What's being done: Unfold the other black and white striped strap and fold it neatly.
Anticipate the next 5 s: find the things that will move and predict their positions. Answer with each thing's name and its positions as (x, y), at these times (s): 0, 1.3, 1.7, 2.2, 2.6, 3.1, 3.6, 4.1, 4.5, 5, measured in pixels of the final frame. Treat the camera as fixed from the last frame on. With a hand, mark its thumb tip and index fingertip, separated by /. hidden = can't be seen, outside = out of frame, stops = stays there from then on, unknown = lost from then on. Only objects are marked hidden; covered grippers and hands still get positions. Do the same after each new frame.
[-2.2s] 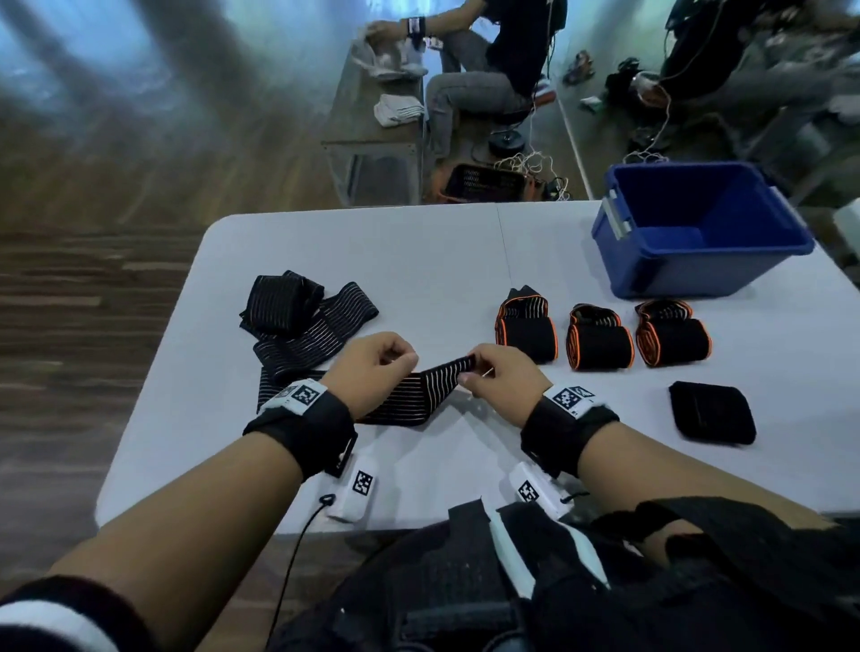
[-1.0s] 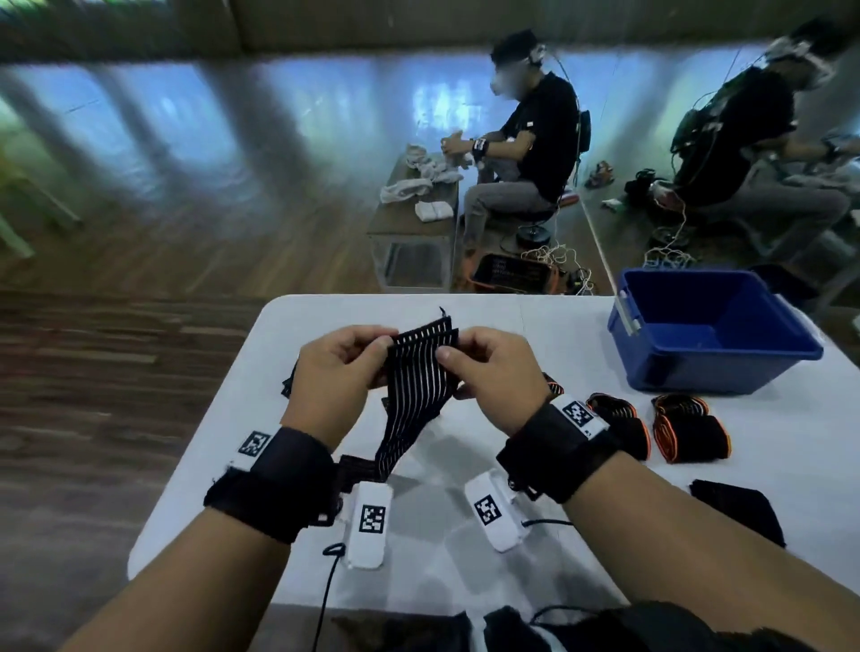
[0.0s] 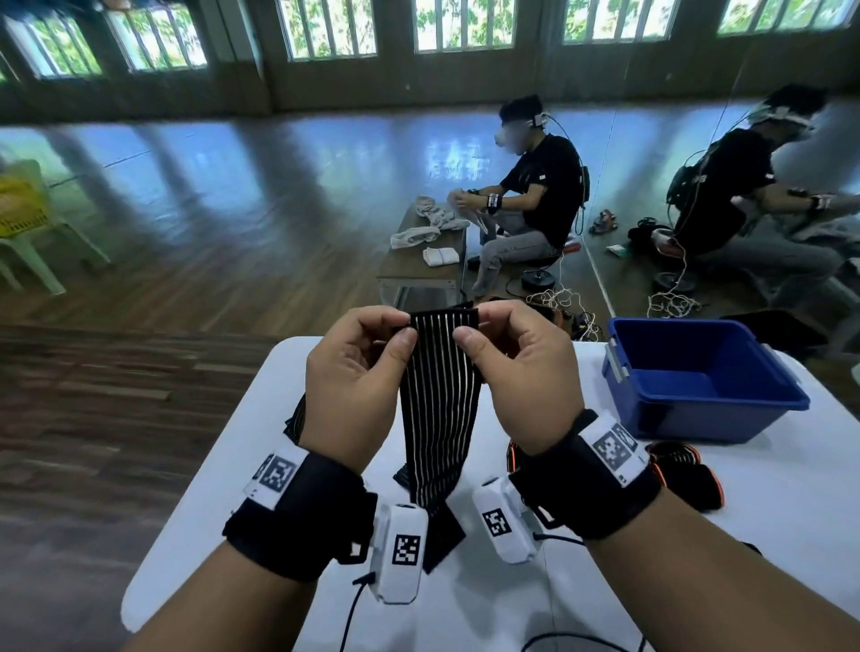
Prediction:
black and white striped strap: (439, 410) (459, 405) (442, 379) (451, 482) (454, 469) (456, 475) (459, 476) (458, 483) (457, 492) (456, 492)
left hand: (410, 335)/(407, 323) (444, 368)/(456, 322) (423, 337)/(423, 283) (436, 368)/(445, 339) (452, 368)/(448, 335) (437, 437)/(440, 426) (441, 618)/(447, 562) (437, 619)/(437, 581) (440, 645)/(440, 596) (436, 619)/(430, 576)
right hand: (460, 330)/(465, 317) (480, 324)/(499, 299) (440, 488)/(431, 455) (452, 618)/(453, 571) (436, 607)/(454, 562) (460, 615)/(471, 564) (470, 612)/(473, 555) (468, 621)/(473, 566) (470, 641)/(474, 578) (478, 614)/(474, 599)

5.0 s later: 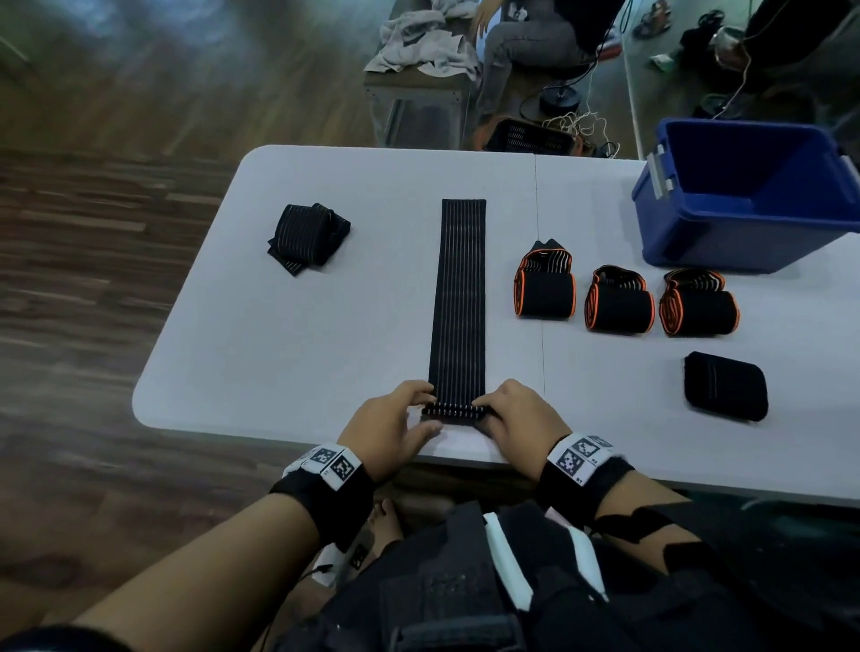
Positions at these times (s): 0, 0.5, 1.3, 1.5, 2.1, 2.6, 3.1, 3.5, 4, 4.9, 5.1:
black and white striped strap: (460, 312) (458, 318) (459, 316) (459, 311) (457, 318) (456, 318) (459, 311) (458, 332) (457, 336) (465, 331) (465, 333)
left hand: (436, 420)/(431, 386) (435, 396)/(427, 406) (432, 415)/(439, 374) (432, 397)/(440, 374) (438, 384)/(423, 406) (441, 402)/(436, 352) (435, 372)/(435, 354) (437, 367)/(426, 383) (455, 397)/(439, 355) (443, 384)/(430, 338) (439, 384)/(443, 327)
right hand: (476, 416)/(472, 405) (485, 398)/(487, 393) (475, 417)/(479, 376) (476, 397)/(477, 388) (482, 380)/(498, 388) (476, 389)/(482, 356) (477, 376)/(483, 364) (483, 367)/(503, 398) (470, 383)/(483, 359) (474, 381)/(500, 343) (490, 385)/(491, 334)

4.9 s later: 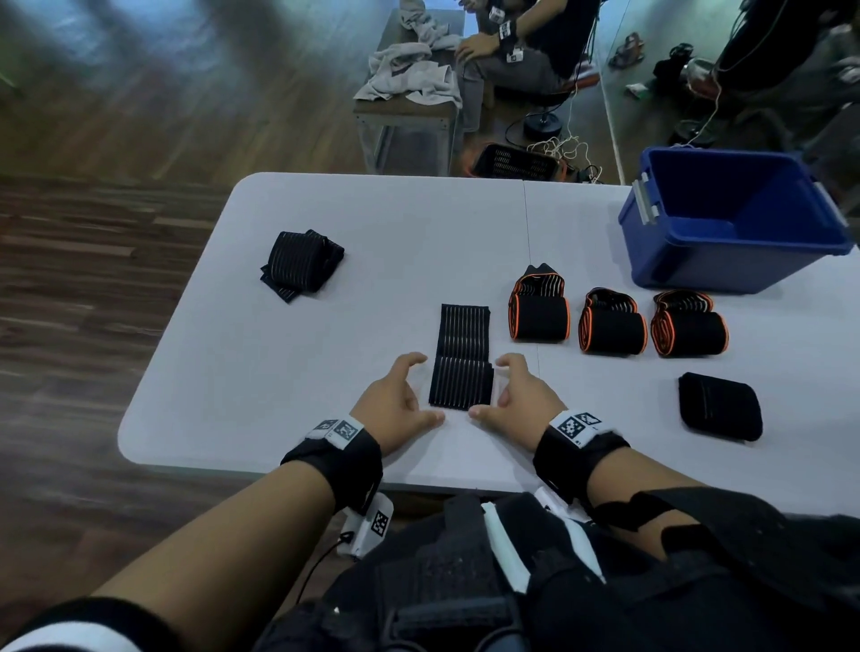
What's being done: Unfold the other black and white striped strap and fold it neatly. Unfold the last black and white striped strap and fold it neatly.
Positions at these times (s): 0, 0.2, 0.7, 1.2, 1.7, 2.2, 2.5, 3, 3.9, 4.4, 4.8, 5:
black and white striped strap: (462, 358) (462, 359) (470, 368) (478, 367) (488, 376) (573, 392) (644, 406) (627, 409) (574, 381) stops
black and white striped strap: (301, 263) (301, 263) (301, 263) (301, 263) (301, 263) (301, 263) (301, 263) (301, 263) (307, 261) (330, 276) (320, 278) (318, 279)
left hand: (441, 410)/(426, 364) (437, 411)/(439, 352) (450, 398)/(448, 358) (447, 374)/(446, 386) (458, 371)/(466, 350) (540, 381)/(532, 366) (600, 401)/(591, 385) (525, 357)/(524, 343) (309, 285)/(297, 275) (339, 344)/(339, 348) (300, 346)/(308, 346) (276, 353)/(285, 354)
right hand: (472, 407)/(496, 368) (488, 410)/(487, 358) (485, 413)/(486, 364) (486, 370)/(505, 398) (493, 389)/(519, 365) (588, 401)/(599, 394) (655, 422)/(664, 406) (614, 378)/(616, 371) (397, 345)/(398, 345) (376, 331)/(382, 320) (324, 297)/(349, 246) (325, 300)/(335, 249)

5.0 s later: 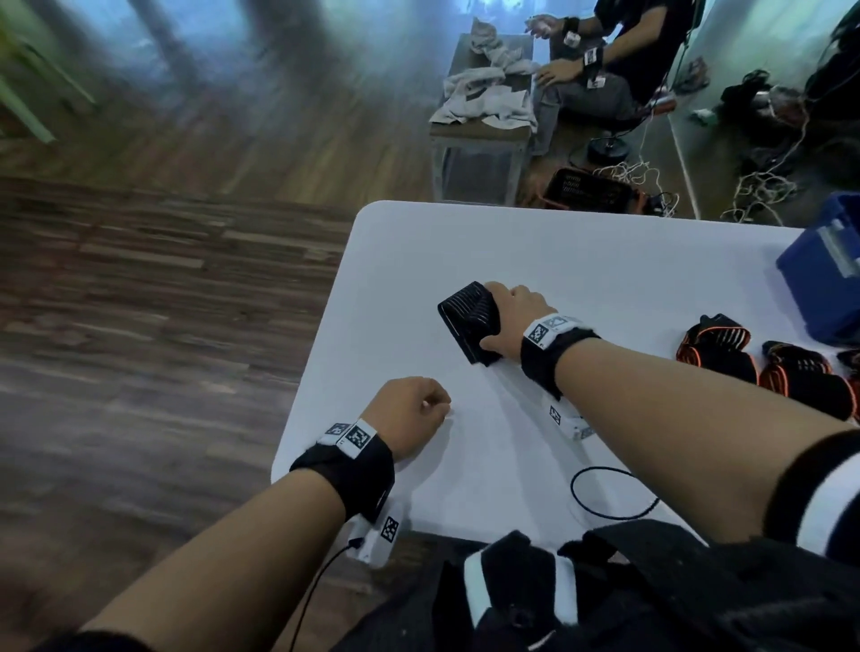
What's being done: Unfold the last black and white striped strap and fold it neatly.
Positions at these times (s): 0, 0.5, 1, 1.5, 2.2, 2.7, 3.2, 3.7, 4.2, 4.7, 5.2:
black and white striped strap: (470, 320) (508, 340) (547, 364) (558, 372) (716, 376) outside outside outside outside outside outside
left hand: (442, 401)/(447, 402) (482, 356)/(475, 329) (498, 345)/(463, 308) (484, 349)/(484, 341) (705, 238)/(751, 207) outside outside outside outside outside outside
right hand: (482, 343)/(488, 289) (536, 363)/(561, 310) (587, 401)/(615, 356) (595, 419)/(613, 364) (738, 235)/(729, 223) outside outside outside outside outside outside

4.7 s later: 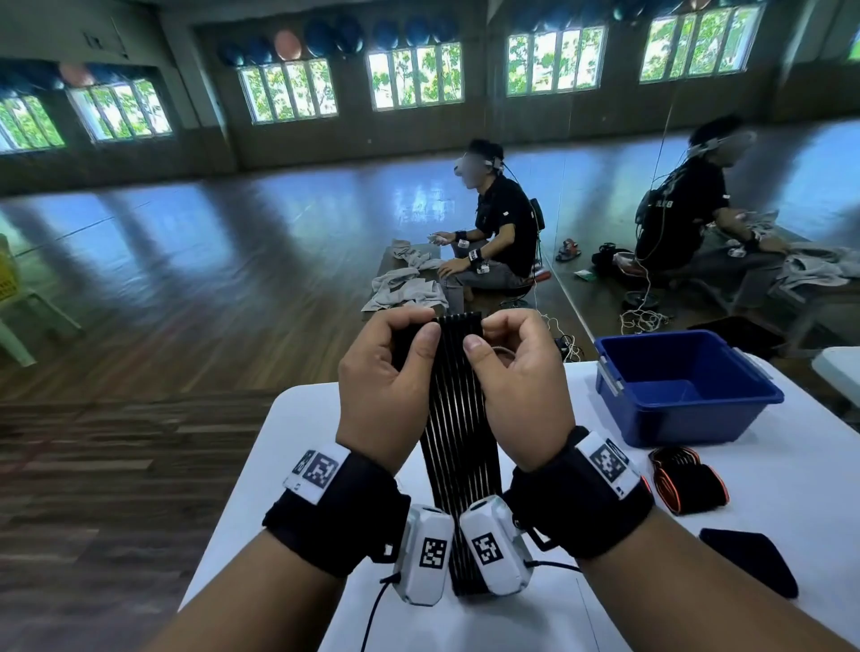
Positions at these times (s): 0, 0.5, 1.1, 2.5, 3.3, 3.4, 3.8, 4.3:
black and white striped strap: (458, 437) (453, 448) (460, 447) (463, 513) (460, 523) (460, 526) (460, 520) (460, 515)
left hand: (428, 327)/(429, 316) (441, 340)/(442, 339) (451, 374)/(455, 363) (434, 407)/(435, 389) (423, 473)/(431, 461) (426, 521)/(434, 520) outside/(450, 626) (450, 613)/(441, 635)
right hand: (470, 336)/(481, 326) (471, 346)/(466, 331) (479, 332)/(488, 323) outside/(487, 610) outside/(489, 608) outside/(490, 612) outside/(493, 620) (499, 609)/(513, 647)

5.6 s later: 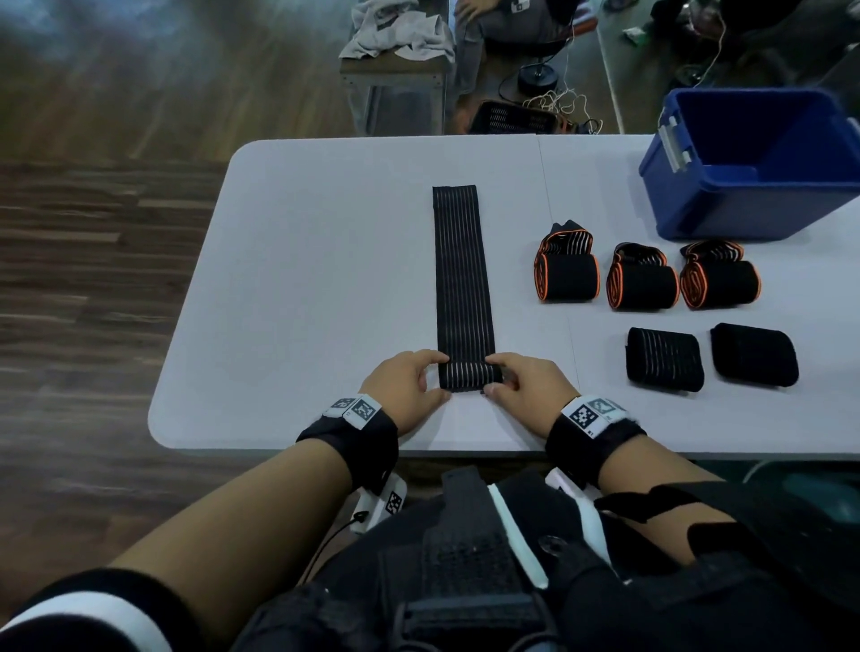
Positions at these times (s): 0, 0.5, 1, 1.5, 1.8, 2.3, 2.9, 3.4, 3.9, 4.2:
black and white striped strap: (465, 290) (461, 304) (460, 309) (459, 309) (462, 320) (461, 323) (459, 325) (465, 339) (465, 337) (463, 344)
left hand: (448, 388)/(446, 355) (446, 364)/(426, 394) (442, 377)/(432, 367) (444, 388)/(439, 375) (445, 369)/(431, 394) (445, 401)/(439, 351) (439, 379)/(438, 375) (444, 375)/(431, 383) (440, 393)/(440, 346) (441, 383)/(440, 369)
right hand: (489, 383)/(486, 357) (487, 360)/(500, 391) (487, 374)/(489, 356) (493, 384)/(492, 376) (490, 368)/(501, 395) (478, 396)/(489, 349) (484, 365)/(490, 383) (487, 371)/(504, 353) (483, 399)/(490, 347) (492, 365)/(493, 377)

